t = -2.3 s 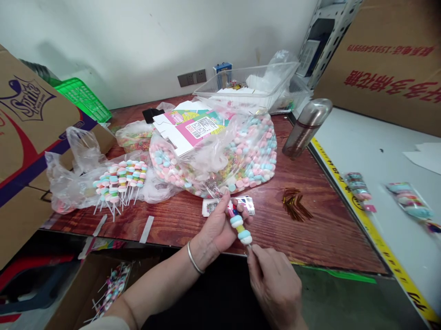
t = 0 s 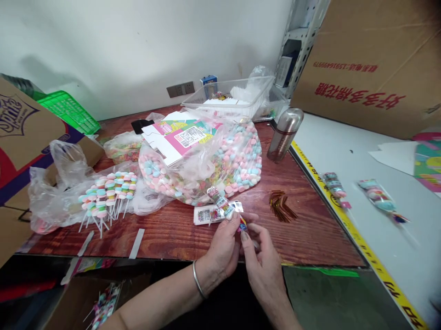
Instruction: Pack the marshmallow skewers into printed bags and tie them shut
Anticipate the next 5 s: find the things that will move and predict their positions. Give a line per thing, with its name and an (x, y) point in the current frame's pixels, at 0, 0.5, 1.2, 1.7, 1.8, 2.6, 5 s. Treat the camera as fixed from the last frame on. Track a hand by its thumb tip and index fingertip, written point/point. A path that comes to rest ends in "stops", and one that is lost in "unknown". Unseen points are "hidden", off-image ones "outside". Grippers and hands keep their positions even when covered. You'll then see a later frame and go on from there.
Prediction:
pastel marshmallow skewer: (226, 208) (236, 213) (225, 200) (239, 206) (239, 206) (259, 204) (228, 292)
clear printed candy bag: (225, 206) (234, 210) (225, 199) (239, 206) (239, 206) (260, 203) (228, 292)
gold twist tie: hidden hidden (291, 212) (288, 211) (294, 210) (246, 214) hidden
left hand: (239, 213)/(251, 218) (249, 225)/(258, 224) (236, 216)/(238, 218) (237, 218)/(234, 222) (237, 217)/(235, 221) (238, 212)/(246, 205) (225, 296)/(224, 305)
right hand: (241, 232)/(242, 219) (248, 234)/(244, 243) (298, 221)/(292, 217) (301, 213)/(299, 216) (303, 213)/(301, 216) (248, 219)/(247, 226) unknown

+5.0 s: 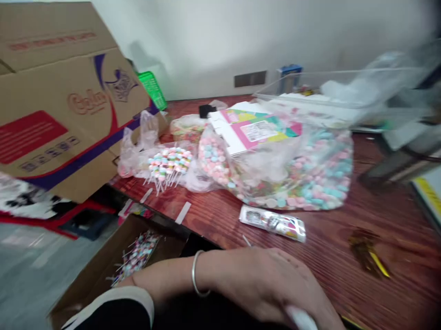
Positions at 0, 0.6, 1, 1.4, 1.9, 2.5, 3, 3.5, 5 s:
stack of printed bags: (272, 223) (269, 219) (270, 218) (274, 220) (271, 219) (273, 222) (281, 230) (279, 234) (277, 227)
clear printed candy bag: hidden hidden hidden hidden hidden hidden (288, 227) (289, 228) (280, 236)
left hand: (293, 318)/(294, 328) (159, 242)/(150, 249) (263, 226)/(257, 211) (273, 228)/(277, 209) (284, 231)/(280, 216) (282, 235)/(288, 219) (280, 243)/(284, 216) (280, 245)/(286, 224) (283, 220)/(276, 222)

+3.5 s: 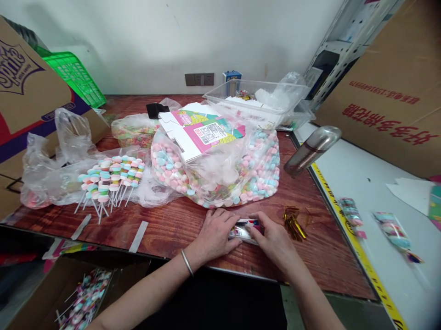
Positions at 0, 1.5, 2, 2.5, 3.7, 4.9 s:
clear printed candy bag: (245, 222) (238, 238) (217, 231) (160, 221) (162, 202) (129, 227)
left hand: (240, 241)/(243, 219) (239, 224)/(234, 224) (208, 218)/(209, 224) (151, 215)/(154, 222) (151, 195)/(157, 199) (122, 216)/(129, 221)
right hand: (251, 224)/(248, 219) (260, 241)/(258, 257) (242, 260)/(241, 240) (180, 227)/(179, 222) unknown

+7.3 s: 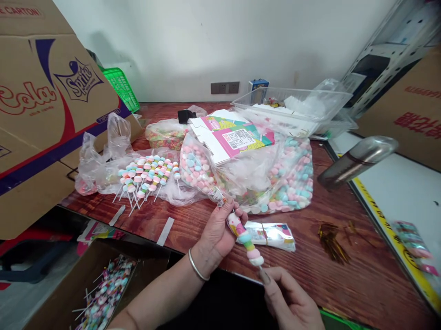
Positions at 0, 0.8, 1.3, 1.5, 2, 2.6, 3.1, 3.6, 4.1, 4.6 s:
clear printed candy bag: (226, 211) (255, 227) (259, 220) (276, 225) (302, 240) (301, 235) (320, 233) (326, 235) (316, 221) (312, 220)
pastel marshmallow skewer: (246, 241) (254, 225) (261, 224) (278, 231) (303, 244) (302, 238) (320, 233) (324, 234) (315, 222) (312, 220)
gold twist tie: hidden hidden hidden hidden hidden hidden (391, 245) (301, 236) (298, 233) (295, 235)
left hand: (234, 200)/(232, 204) (267, 218)/(264, 226) (281, 232)/(291, 236) (300, 249)/(304, 240) (317, 270)/(320, 263) (317, 259)/(318, 264) (292, 225)/(299, 231) (300, 235)/(307, 232) (300, 235)/(306, 229) (305, 235)/(316, 224)
right hand: (258, 273)/(258, 282) (272, 267)/(265, 272) (277, 254)/(278, 240) (288, 255)/(277, 251) (307, 267)/(297, 274) (317, 264)/(295, 274) (387, 243)/(378, 245) (307, 240)/(300, 245) (306, 237)/(296, 241) (298, 239)/(291, 238)

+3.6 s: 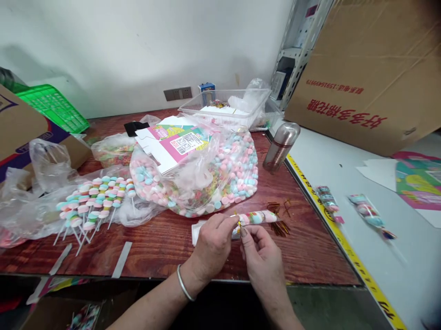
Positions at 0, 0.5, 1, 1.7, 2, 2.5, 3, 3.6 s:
clear printed candy bag: (256, 218) (248, 208) (240, 209) (171, 272) hidden hidden hidden hidden
pastel marshmallow skewer: (255, 218) (247, 209) (240, 209) (171, 272) hidden hidden hidden hidden
gold twist tie: (240, 225) (236, 223) (229, 227) hidden hidden hidden hidden hidden
left hand: (236, 225)/(244, 220) (236, 225)/(242, 217) (233, 226)/(243, 212) (172, 281)/(175, 282) unknown
right hand: (242, 228)/(241, 233) (240, 225)/(237, 231) (233, 230)/(228, 231) (204, 257)/(206, 263) (235, 223)/(242, 215) (237, 219)/(240, 217) (237, 221)/(236, 224) (240, 222)/(240, 219)

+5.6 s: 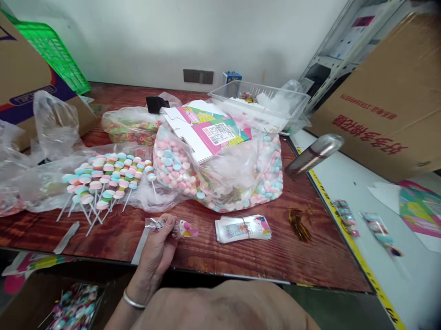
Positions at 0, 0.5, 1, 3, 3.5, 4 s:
clear printed candy bag: (172, 226) (175, 227) (94, 230) (216, 216) (228, 215) (236, 217)
left hand: (175, 217)/(172, 222) (178, 217)/(175, 222) (96, 221)/(96, 226) (216, 204)/(215, 202) (235, 201)/(231, 205) (242, 203)/(240, 208)

